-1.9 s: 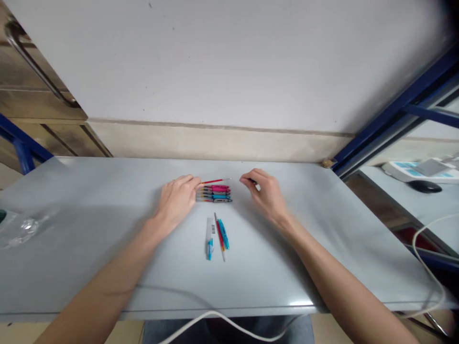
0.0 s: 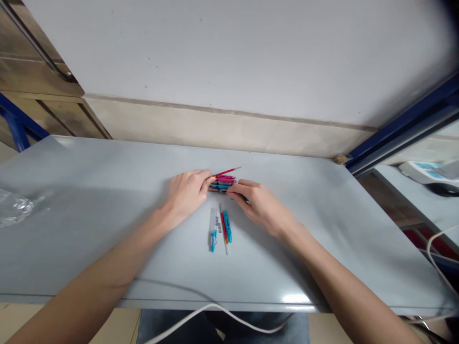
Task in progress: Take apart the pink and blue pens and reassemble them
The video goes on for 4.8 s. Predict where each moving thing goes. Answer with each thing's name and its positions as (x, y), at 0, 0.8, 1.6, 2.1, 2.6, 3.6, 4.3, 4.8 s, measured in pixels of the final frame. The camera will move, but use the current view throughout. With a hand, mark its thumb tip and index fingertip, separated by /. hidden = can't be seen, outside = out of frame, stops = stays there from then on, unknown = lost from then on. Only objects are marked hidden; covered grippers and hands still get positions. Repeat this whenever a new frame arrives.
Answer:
blue pen grip section: (244, 199) (240, 227) hidden hidden (235, 226) stops
clear pen barrel with pink clip: hidden hidden hidden hidden (220, 185) (212, 178) hidden hidden
red ink refill: (224, 172) (224, 173) (224, 173) (225, 174) (238, 178) (228, 212) (226, 227) (226, 232)
left hand: (211, 177)/(208, 188) (212, 178)/(207, 189) (212, 179)/(209, 189) (213, 179)/(209, 190) (226, 184)/(226, 194) (214, 179)/(218, 175) (213, 182)/(216, 182) (212, 182)/(216, 182)
right hand: (233, 194)/(227, 200) (238, 207)/(239, 214) (219, 231)/(222, 230) (221, 222)/(224, 228) (246, 170)/(237, 173) (222, 191)/(233, 208) (216, 208)/(225, 208) (218, 209)/(224, 212)

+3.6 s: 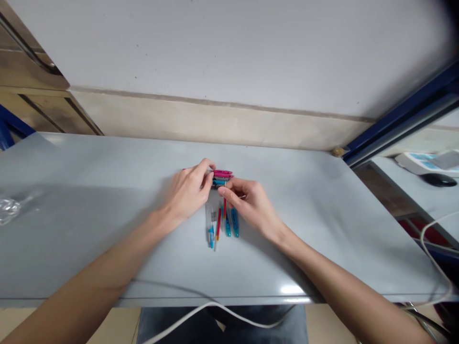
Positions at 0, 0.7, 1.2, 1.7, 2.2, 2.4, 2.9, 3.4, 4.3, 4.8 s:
clear pen barrel with pink clip: (209, 173) hidden hidden (205, 178) (193, 220) (199, 219) (198, 228) stops
red ink refill: (225, 207) (224, 223) (225, 227) stops
left hand: (211, 174)/(215, 170) (210, 177)/(212, 177) (209, 177)/(212, 177) (207, 178)/(209, 176) (203, 196)/(205, 194) (201, 196)/(205, 192) (208, 194)/(205, 197) (210, 176)/(210, 180) (200, 185)/(213, 187) (199, 192)/(210, 191)
right hand: (219, 187)/(230, 203) (213, 204)/(223, 203) (216, 205)/(222, 208) (228, 183)/(238, 199) (237, 174)/(245, 188) (236, 176)/(240, 189) (229, 184)/(228, 189) (230, 184)/(228, 187) (234, 177)/(229, 185) (231, 180)/(223, 180)

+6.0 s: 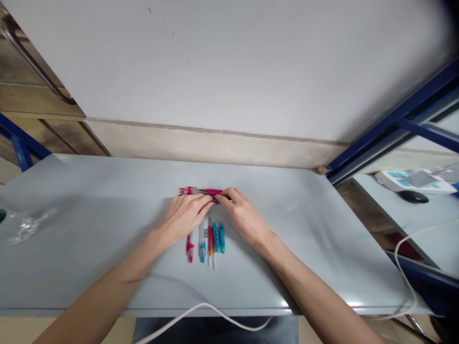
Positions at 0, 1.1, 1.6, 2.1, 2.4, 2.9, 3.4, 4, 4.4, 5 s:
black pen grip section: hidden hidden hidden hidden hidden (235, 205) (234, 235) (227, 241) stops
clear pen barrel with black clip: hidden (188, 193) hidden hidden hidden hidden hidden hidden (199, 198) hidden
red ink refill: hidden (203, 186) (205, 187) (205, 188) (203, 187) (204, 187) (205, 187) (214, 196) (253, 182) (213, 230)
left hand: (211, 203)/(211, 204) (189, 191)/(194, 197) (190, 192)/(195, 198) (191, 191)/(195, 198) (191, 191)/(194, 198) (193, 191)/(195, 198) (194, 191)/(194, 200) (205, 195)/(205, 202) (205, 196)/(207, 198) (200, 191)/(200, 193)
right hand: (229, 204)/(214, 203) (215, 212)/(215, 219) (207, 230)/(204, 236) (209, 232)/(205, 241) (210, 235)/(206, 244) (223, 205)/(223, 211) (229, 216)/(231, 224) (225, 195)/(220, 188) (264, 170)/(260, 178) (213, 201)/(219, 215)

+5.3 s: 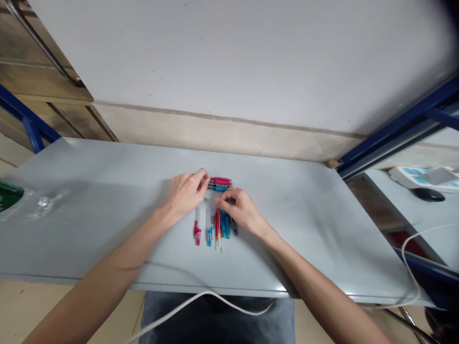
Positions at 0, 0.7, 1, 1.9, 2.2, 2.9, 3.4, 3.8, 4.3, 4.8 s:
blue pen grip section: (222, 188) (222, 188) (222, 188) (222, 188) (220, 191) (217, 196) (218, 189) (229, 181) (230, 183) (223, 186)
clear pen barrel with blue clip: (208, 187) (208, 187) (208, 187) (208, 187) (205, 189) (201, 194) (197, 186) (216, 180) (213, 181) (212, 185)
left hand: (207, 179)/(207, 182) (206, 179)/(205, 181) (202, 177)/(202, 177) (202, 204)/(197, 207) (201, 199)/(199, 202) (206, 201)/(201, 204) (201, 183)/(201, 180) (206, 177)/(210, 183) (198, 185)/(205, 189) (202, 188)/(206, 193)
right hand: (216, 200)/(222, 209) (215, 207)/(220, 211) (221, 203)/(222, 207) (233, 189)/(230, 192) (229, 192)/(225, 190) (219, 196)/(218, 195) (222, 189)/(219, 191) (236, 180)/(232, 186) (228, 184)/(223, 180) (227, 187)/(220, 186)

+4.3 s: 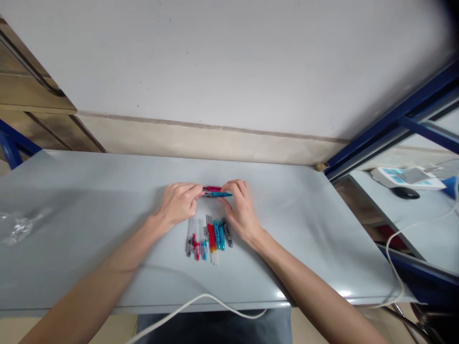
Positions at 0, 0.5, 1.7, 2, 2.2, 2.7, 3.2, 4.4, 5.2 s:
blue pen grip section: (222, 194) (215, 198) (239, 190) (246, 188) hidden hidden hidden hidden hidden
clear pen barrel with blue clip: (205, 194) (204, 198) hidden hidden hidden hidden (195, 210) (193, 215) (187, 219)
black ink refill: hidden hidden hidden (205, 181) (208, 184) (212, 186) (218, 202) stops
left hand: (190, 197)/(198, 200) (195, 200)/(200, 204) (207, 194)/(205, 197) (193, 183)/(194, 190) (194, 185)/(195, 193) (204, 192)/(197, 204) (215, 206)/(205, 220) (213, 207)/(202, 222) (213, 207)/(199, 217)
right hand: (221, 195)/(216, 191) (220, 198)/(213, 196) (227, 194)/(219, 195) (241, 186)/(234, 190) (219, 208)/(213, 213) (212, 223)/(206, 233) (210, 226)/(206, 233) (214, 229)/(204, 239) (213, 231)/(205, 239)

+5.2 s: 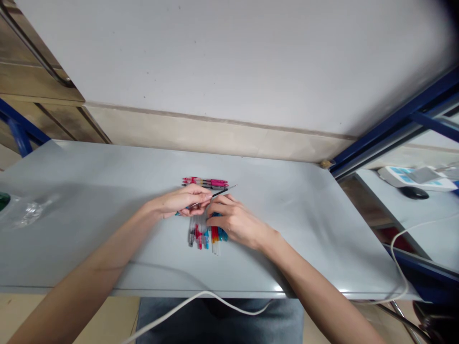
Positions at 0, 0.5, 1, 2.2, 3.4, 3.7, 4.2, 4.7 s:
blue pen grip section: hidden (242, 199) (234, 221) (232, 223) hidden hidden hidden hidden
clear pen barrel with blue clip: (191, 207) (190, 198) (193, 200) (185, 190) (186, 189) (183, 208) (187, 211) (188, 212)
black ink refill: (220, 192) (217, 175) (218, 179) (227, 199) (219, 217) (218, 222) (218, 231) (217, 230)
left hand: (216, 197)/(203, 207) (211, 183)/(198, 195) (213, 184)/(201, 198) (198, 176)/(199, 178) (198, 190)/(193, 189) (198, 192)/(194, 191) (202, 193)/(198, 193) (199, 193)/(196, 194)
right hand: (216, 221)/(208, 229) (238, 200)/(231, 203) (233, 202)/(240, 208) (234, 179)/(231, 192) (215, 197)/(224, 210) (214, 200)/(222, 212) (214, 205)/(217, 216) (216, 208)/(219, 216)

